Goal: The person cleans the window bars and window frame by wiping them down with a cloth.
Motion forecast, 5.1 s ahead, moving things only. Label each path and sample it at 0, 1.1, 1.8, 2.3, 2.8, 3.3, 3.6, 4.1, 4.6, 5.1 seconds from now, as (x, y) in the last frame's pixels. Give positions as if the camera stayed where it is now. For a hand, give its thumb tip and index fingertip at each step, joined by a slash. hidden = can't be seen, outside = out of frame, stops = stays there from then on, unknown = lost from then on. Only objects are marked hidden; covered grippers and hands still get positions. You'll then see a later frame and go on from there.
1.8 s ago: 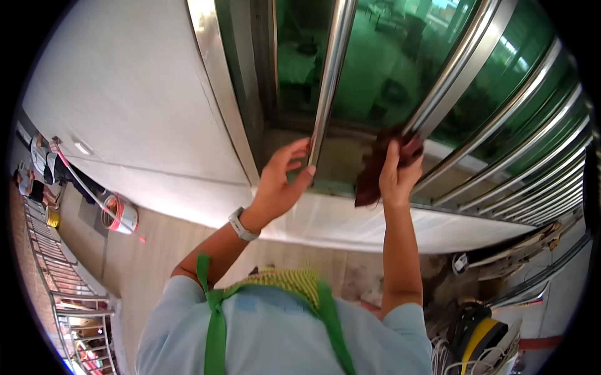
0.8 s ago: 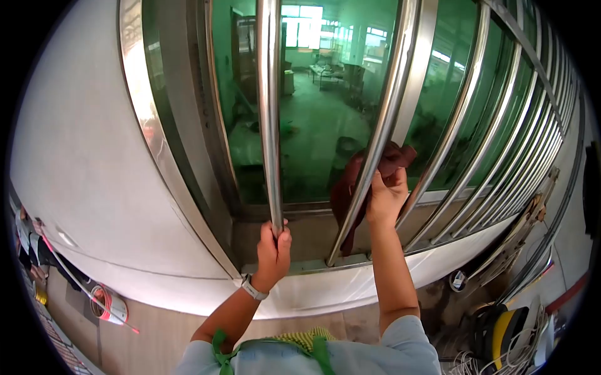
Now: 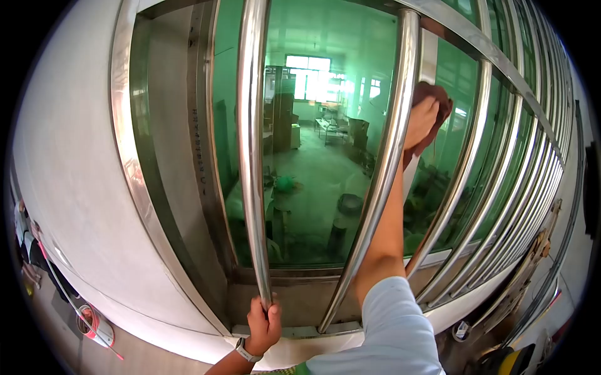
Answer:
dark maroon cloth: (435, 108) (187, 87) (250, 246) (344, 265) (302, 265) (302, 278) (304, 269) (295, 292) (270, 293) (297, 308)
left hand: (275, 304)/(271, 296) (261, 314)/(258, 312) (267, 310)/(260, 295) (273, 311)/(262, 293) (280, 293)/(283, 283) (271, 275)/(277, 270) (288, 266)/(290, 264) (282, 287)/(285, 286) (258, 291)/(257, 287) (282, 294)/(291, 295)
right hand: (410, 94)/(429, 98) (192, 94)/(196, 77) (268, 258)/(252, 252) (349, 229)/(361, 226) (314, 242)/(314, 232) (342, 255)/(340, 261) (338, 259)/(344, 260) (327, 267)/(333, 268) (293, 268)/(295, 271) (338, 268)/(341, 267)

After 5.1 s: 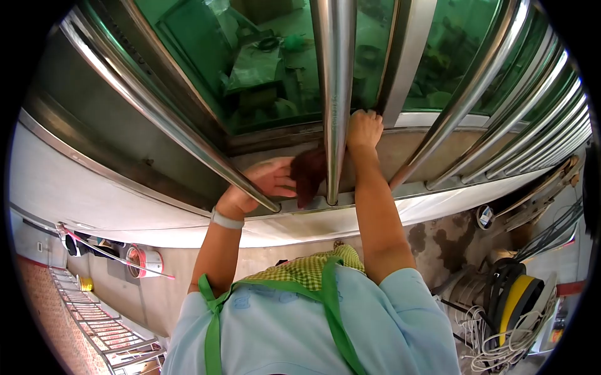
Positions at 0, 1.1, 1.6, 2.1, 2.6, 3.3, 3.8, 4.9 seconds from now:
dark maroon cloth: (312, 171) (285, 155) (264, 145) (252, 167) (266, 154) (278, 150) (313, 170) (304, 166)
left hand: (281, 157)/(294, 155) (240, 165)/(258, 154) (247, 173)/(259, 158) (253, 178)/(260, 163) (257, 176)/(270, 164) (244, 168)/(257, 152) (267, 172)/(285, 171) (271, 165)/(285, 162)
right hand: (355, 116)/(359, 115) (292, 115)/(294, 110) (250, 125)/(241, 111) (241, 157)/(228, 146) (262, 143)/(256, 136) (239, 150)/(229, 143) (292, 141)/(293, 133) (289, 131)/(291, 122)

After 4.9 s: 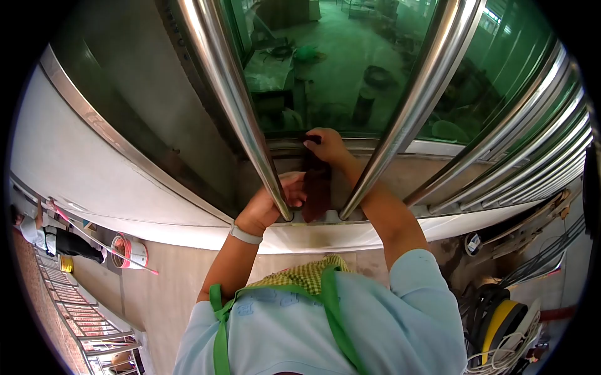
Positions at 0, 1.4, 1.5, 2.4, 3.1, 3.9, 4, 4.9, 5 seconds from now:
dark maroon cloth: (316, 178) (316, 174) (312, 175) (341, 167) (312, 176) (292, 174) (292, 177) (275, 170) (277, 172)
left hand: (293, 174)/(305, 172) (291, 179)/(302, 170) (289, 176)/(299, 167) (307, 166)/(318, 168) (284, 166)/(294, 166) (267, 192)/(284, 185) (271, 193)/(281, 185) (272, 192)/(283, 191) (274, 191)/(285, 191)
right hand: (307, 142)/(309, 134) (280, 152)/(273, 139) (278, 152)/(272, 140) (362, 140)/(366, 138) (312, 141)/(312, 139) (254, 148)/(247, 139) (255, 159)/(243, 145) stops

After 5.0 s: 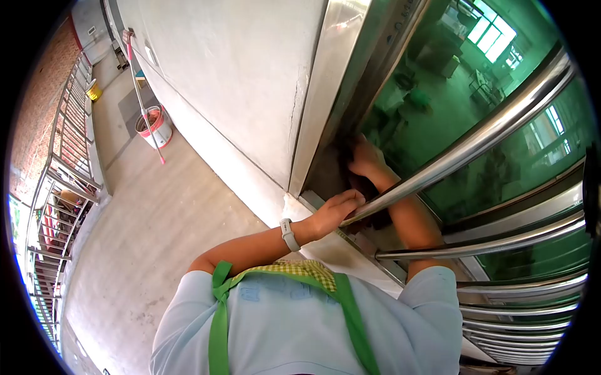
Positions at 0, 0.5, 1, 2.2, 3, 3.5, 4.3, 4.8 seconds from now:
dark maroon cloth: (357, 181) (354, 181) (355, 180) (387, 217) (385, 212) (379, 217) (380, 201) (375, 166)
left hand: (359, 200)/(364, 206) (362, 200)/(365, 206) (366, 201)/(369, 206) (386, 199)/(390, 205) (383, 195)/(386, 205) (389, 200)/(389, 213) (375, 195)/(379, 197) (369, 190)/(378, 185)
right hand: (351, 156)/(349, 137) (354, 161)/(358, 144) (360, 163)/(359, 143) (421, 217)/(427, 216) (416, 193)/(418, 193) (411, 189)/(417, 194) (370, 171)/(372, 157) (380, 131)/(382, 121)

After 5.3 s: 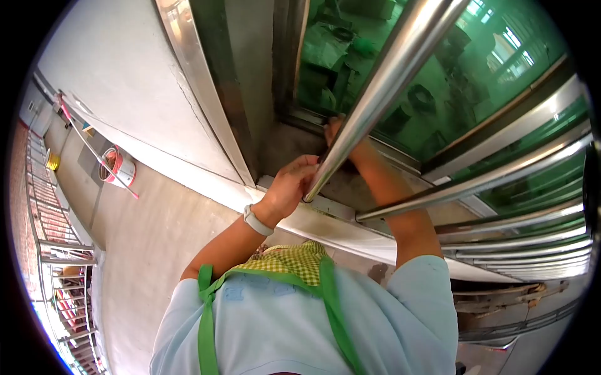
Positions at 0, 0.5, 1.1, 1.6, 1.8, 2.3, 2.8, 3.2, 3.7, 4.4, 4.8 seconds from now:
dark maroon cloth: (345, 164) (369, 179) (357, 173) (364, 162) (373, 164) (370, 176) (360, 178) (354, 182) (353, 178) (342, 177) (337, 178)
left hand: (311, 163)/(320, 159) (349, 170)/(362, 174) (345, 160)/(358, 162) (345, 163)/(347, 149) (344, 161)/(346, 151) (362, 158)/(365, 163) (355, 154)/(359, 159) (352, 153)/(356, 157) (347, 153)/(351, 155) (326, 157)/(329, 158) (323, 159)/(328, 157)
right hand: (330, 127)/(335, 122) (402, 155)/(405, 154) (381, 140)/(385, 142) (391, 141)/(390, 124) (425, 142)/(432, 143) (404, 175)/(420, 168) (396, 172)/(403, 166) (373, 153)/(377, 147) (371, 160)/(375, 155) (346, 140)/(344, 139) (308, 138)/(311, 131)

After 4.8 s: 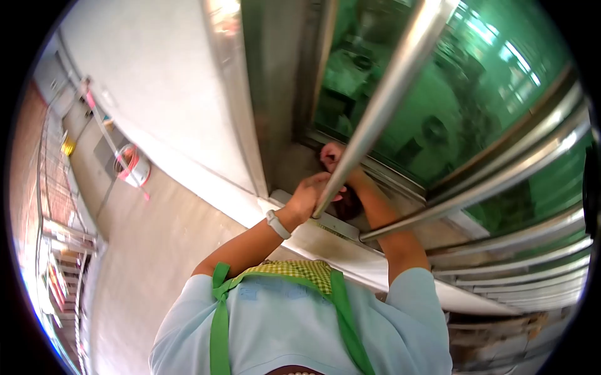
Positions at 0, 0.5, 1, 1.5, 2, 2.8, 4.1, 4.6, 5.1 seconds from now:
dark maroon cloth: (346, 199) (308, 159) (326, 166) (357, 185) (331, 180) (361, 200) (366, 194) (367, 206) (371, 198)
left hand: (333, 178)/(338, 177) (324, 174)/(330, 177) (331, 180)/(336, 182) (335, 181)/(341, 183) (330, 180)/(338, 181) (329, 179)/(337, 183) (342, 181)/(343, 184) (356, 180)/(359, 185) (352, 178)/(356, 182)
right hand: (321, 159)/(325, 153) (310, 144)/(305, 137) (334, 153)/(333, 149) (362, 170)/(365, 165) (315, 147)/(309, 139) (381, 180)/(377, 170) (388, 175)/(389, 176) (413, 196)/(420, 197) (398, 182)/(404, 178)

